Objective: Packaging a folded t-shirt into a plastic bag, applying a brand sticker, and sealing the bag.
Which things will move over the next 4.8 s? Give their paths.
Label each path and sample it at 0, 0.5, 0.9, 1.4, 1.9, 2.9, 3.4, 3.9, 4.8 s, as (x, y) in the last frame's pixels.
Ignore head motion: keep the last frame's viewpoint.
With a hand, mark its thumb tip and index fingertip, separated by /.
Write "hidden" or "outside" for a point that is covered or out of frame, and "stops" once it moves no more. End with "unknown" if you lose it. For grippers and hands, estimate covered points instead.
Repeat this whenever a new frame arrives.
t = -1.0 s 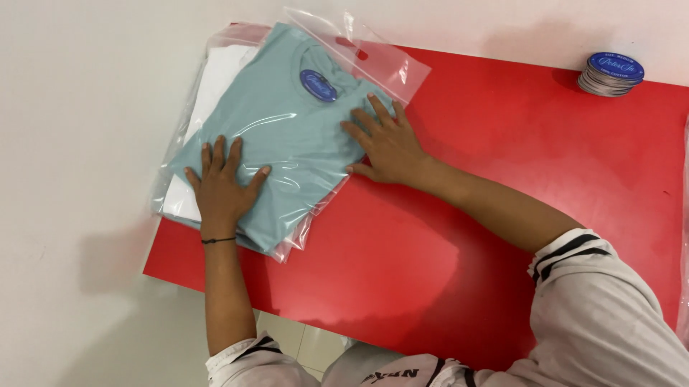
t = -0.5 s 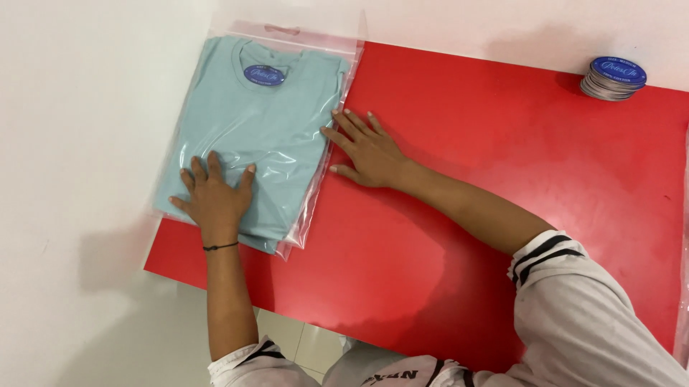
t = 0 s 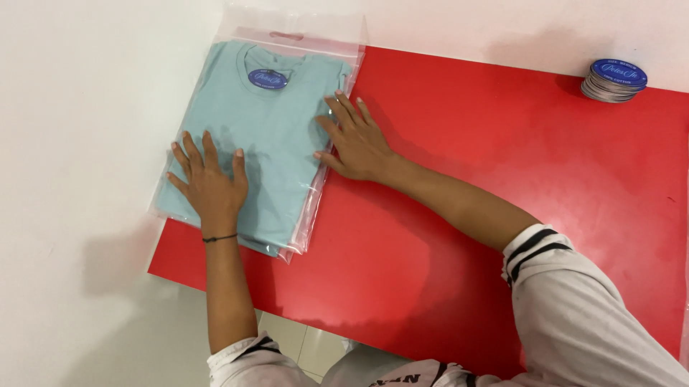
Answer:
left hand: (238, 151)/(206, 136) (259, 138)/(230, 121) (259, 137)/(233, 123) (262, 136)/(235, 123) (263, 138)/(236, 124) (263, 89)/(250, 68) (262, 88)/(251, 67) (232, 126)/(215, 101) (218, 161)/(195, 145)
right hand: (316, 155)/(319, 120) (280, 154)/(277, 111) (281, 154)/(280, 114) (281, 152)/(281, 112) (284, 154)/(281, 108) (284, 148)/(283, 108) (283, 149)/(281, 107) (280, 125)/(278, 83) (294, 111)/(303, 65)

